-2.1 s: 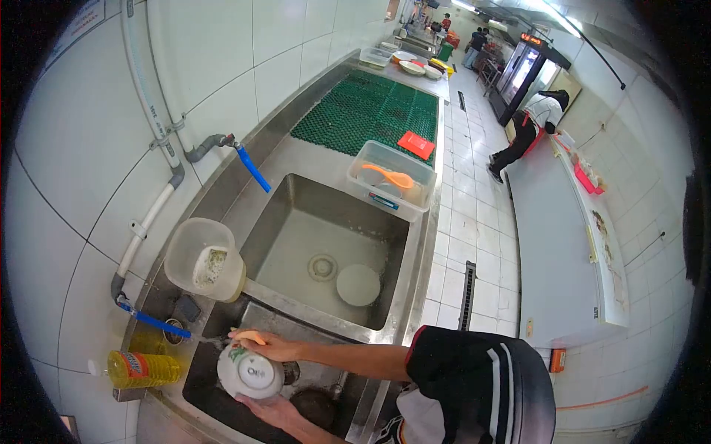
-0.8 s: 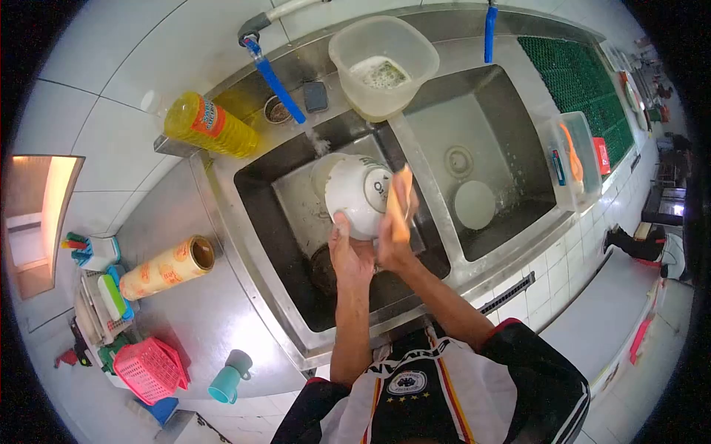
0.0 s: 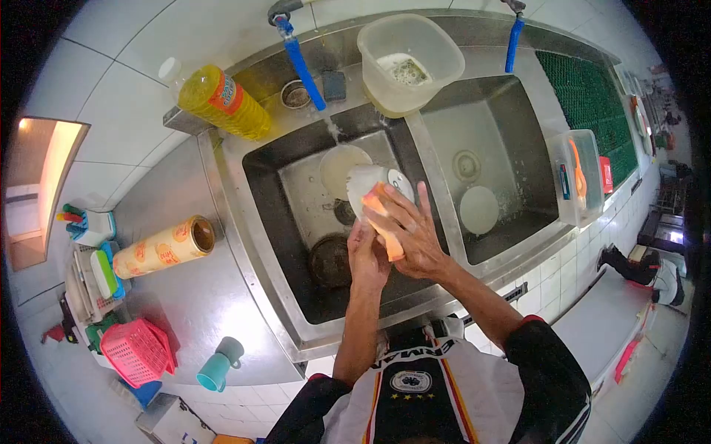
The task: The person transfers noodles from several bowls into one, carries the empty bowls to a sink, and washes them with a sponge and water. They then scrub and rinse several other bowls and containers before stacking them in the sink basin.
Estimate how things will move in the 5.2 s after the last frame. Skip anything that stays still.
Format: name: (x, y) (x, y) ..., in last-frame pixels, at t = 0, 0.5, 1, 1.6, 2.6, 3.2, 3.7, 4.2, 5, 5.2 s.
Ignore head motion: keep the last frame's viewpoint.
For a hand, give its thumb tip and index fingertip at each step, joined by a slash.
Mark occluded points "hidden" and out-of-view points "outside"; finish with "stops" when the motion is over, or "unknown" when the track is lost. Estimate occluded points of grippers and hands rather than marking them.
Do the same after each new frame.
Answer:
orange sponge cloth: (383, 222) (396, 194) (384, 206) (414, 189) (459, 207) (505, 53) (412, 72) (429, 45) (350, 187) (354, 185)
white bowl with rooster and leaf print: (378, 193) (385, 202) (351, 178) (349, 190) (457, 174) (464, 160) (453, 169) stops
white bowl with rooster print: (344, 171) (344, 171) (344, 171) (344, 171) (344, 171) (344, 171) (347, 172) (350, 169) (360, 204) (356, 212)
left hand: (368, 222)/(372, 206) (377, 223)/(386, 209) (350, 215)/(359, 197) (307, 218)/(326, 194) (449, 158)/(439, 160) (462, 159)/(448, 147) (346, 189)/(323, 192) (340, 180)/(323, 170) (337, 189)/(330, 192) (337, 186)/(331, 195)
right hand: (381, 242)/(369, 209) (393, 220)/(389, 186) (380, 230)/(374, 190) (413, 166)/(392, 161) (457, 216)/(448, 193) (517, 55)/(511, 46) (399, 86)/(388, 80) (432, 53)/(438, 48) (352, 220)/(343, 197) (356, 218)/(350, 192)

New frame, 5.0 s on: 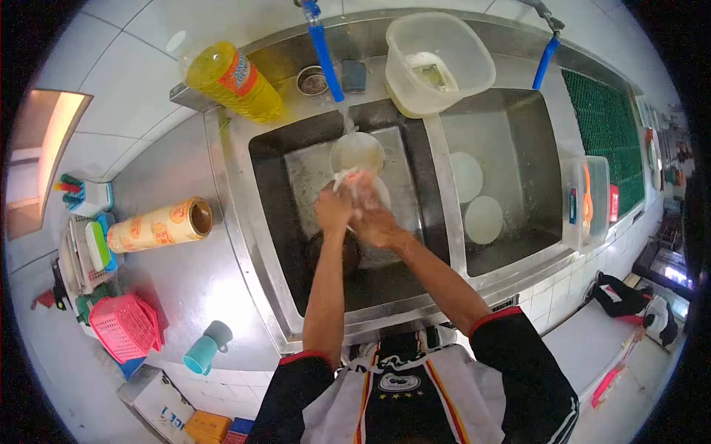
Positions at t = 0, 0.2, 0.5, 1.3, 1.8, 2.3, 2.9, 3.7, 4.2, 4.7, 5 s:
orange sponge cloth: (358, 183) (361, 182) (358, 203) (362, 190) hidden hidden (349, 146) (397, 159) (370, 192) (362, 144) (343, 176)
white bowl with rooster print: (364, 201) (360, 209) (367, 203) (357, 180) hidden hidden (350, 180) (338, 155) (357, 204) (355, 184) (365, 204)
left hand: (344, 184)/(336, 186) (344, 181)/(337, 189) (345, 177)/(348, 190) (344, 165)/(336, 175) (333, 170)/(348, 177) (301, 189)/(326, 163) (330, 192)/(340, 176) (288, 181)/(307, 152) (343, 212)/(347, 196) (342, 198)/(325, 177) (340, 198)/(343, 178)
right hand: (356, 217)/(349, 193) (360, 216)/(357, 189) (363, 220)/(354, 192) (348, 212)/(343, 182) (356, 232)/(340, 219) (365, 161)/(360, 149) (347, 175)/(347, 153) (356, 175)/(362, 139) (359, 218)/(357, 185) (362, 154)/(353, 132) (362, 186)/(331, 180)

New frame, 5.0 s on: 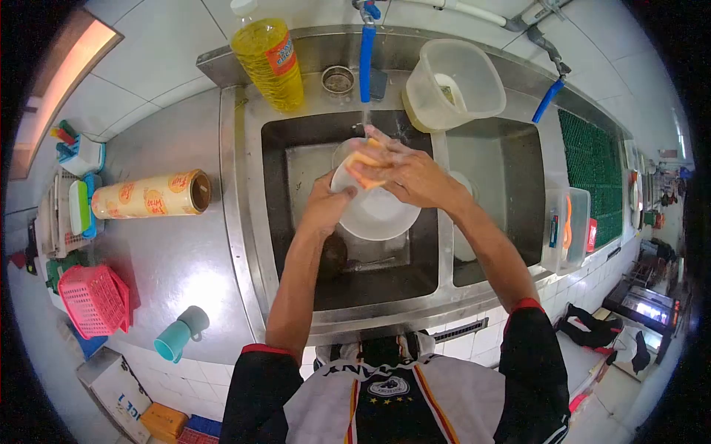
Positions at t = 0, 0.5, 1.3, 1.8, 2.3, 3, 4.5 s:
orange sponge cloth: (367, 166) (379, 181) (505, 182) (579, 188) (450, 95) (510, 134) (388, 183)
white bowl with rooster print: (377, 199) (367, 208) (476, 196) (504, 178) (520, 227) stops
white bowl with rooster and leaf print: (350, 152) (350, 152) (350, 152) (350, 152) (350, 152) (368, 154) (366, 189)
left hand: (355, 190)/(359, 172) (347, 196)/(349, 182) (398, 199)/(410, 174) (492, 185)/(491, 165) (430, 201)/(426, 194) (364, 166)/(352, 166) (355, 166)/(354, 172)
right hand: (381, 179)/(356, 167) (399, 196)/(377, 176) (382, 240)/(382, 215) (585, 174)/(577, 164) (448, 100)/(437, 93) (520, 114)/(510, 106) (377, 200)/(377, 171)

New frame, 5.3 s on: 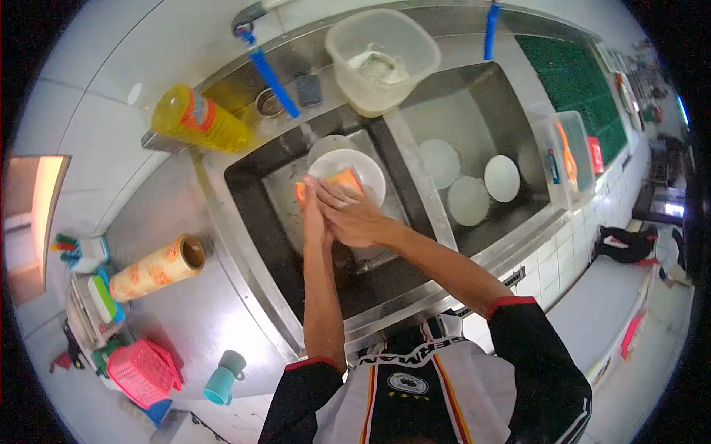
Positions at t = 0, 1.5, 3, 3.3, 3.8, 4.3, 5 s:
orange sponge cloth: (333, 185) (342, 210) (359, 257) (377, 265) (364, 154) (338, 220) (489, 127)
white bowl with rooster and leaf print: (348, 183) (324, 196) (344, 241) (362, 261) (332, 203) (335, 184) (478, 162)
left hand: (308, 180)/(320, 173) (298, 198)/(301, 197) (321, 204)/(337, 206) (340, 226)/(366, 221) (293, 235)/(309, 209) (320, 217)/(320, 197) (463, 150)/(468, 150)
right hand: (328, 223)/(315, 190) (340, 237)/(327, 221) (370, 242)/(366, 243) (399, 267)/(384, 255) (369, 170)/(356, 159) (345, 235)/(327, 219) (491, 135)/(486, 127)

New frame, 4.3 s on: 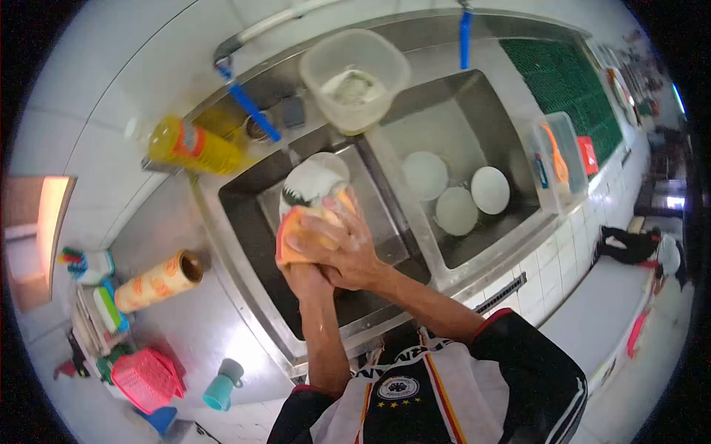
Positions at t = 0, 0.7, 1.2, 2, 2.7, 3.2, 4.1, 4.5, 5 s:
orange sponge cloth: (312, 231) (468, 136) (497, 170) (370, 90) (388, 142) (315, 216) (339, 213) (344, 234) (341, 253)
white bowl with rooster and leaf print: (314, 198) (444, 179) (474, 157) (460, 148) stops
white ceramic bowl: (328, 164) (328, 164) (328, 164) (320, 180) (325, 177) (311, 236) (339, 231) (333, 233) (327, 239)
left hand: (299, 228)/(300, 210) (442, 160)/(448, 160) (471, 142)/(468, 144) (327, 198)/(317, 204) (319, 183)/(306, 169) (292, 220)/(287, 220) (314, 217)/(320, 225) (308, 214)/(314, 223) (310, 214)/(315, 215)
right hand: (320, 244)/(302, 230) (470, 143)/(466, 136) (492, 166)/(489, 164) (346, 111)/(342, 97) (380, 135)/(381, 126) (311, 243)/(304, 219) (339, 239)/(330, 215) (342, 247)/(326, 228) (346, 248)/(338, 240)

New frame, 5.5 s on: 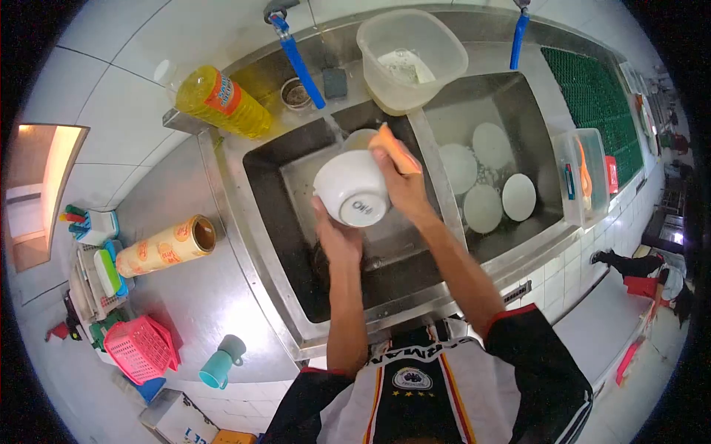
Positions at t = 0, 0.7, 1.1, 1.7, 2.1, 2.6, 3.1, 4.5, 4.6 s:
orange sponge cloth: (396, 150) (444, 189) (562, 147) (415, 56) (397, 55) (451, 139) (359, 181) (346, 211) (343, 209)
white ceramic bowl: (352, 189) (436, 159) (499, 133) (445, 127) stops
white ceramic bowl: (361, 142) (361, 142) (361, 142) (361, 142) (369, 152) (373, 154) (354, 200) (338, 209) (351, 201)
left hand: (310, 202)/(328, 183) (416, 183)/(418, 175) (495, 138)/(491, 138) (460, 156)/(457, 148) (364, 164)/(346, 165) (368, 158)/(357, 145) (339, 183)/(331, 192) (322, 181)/(323, 196) (325, 181)/(326, 194)
right hand: (374, 159)/(369, 144) (426, 196)/(434, 177) (559, 143)/(559, 137) (418, 57)/(409, 52) (389, 55)/(390, 47) (451, 131)/(447, 122) (356, 207)/(350, 185) (353, 235)/(337, 216) (344, 231)/(331, 209)

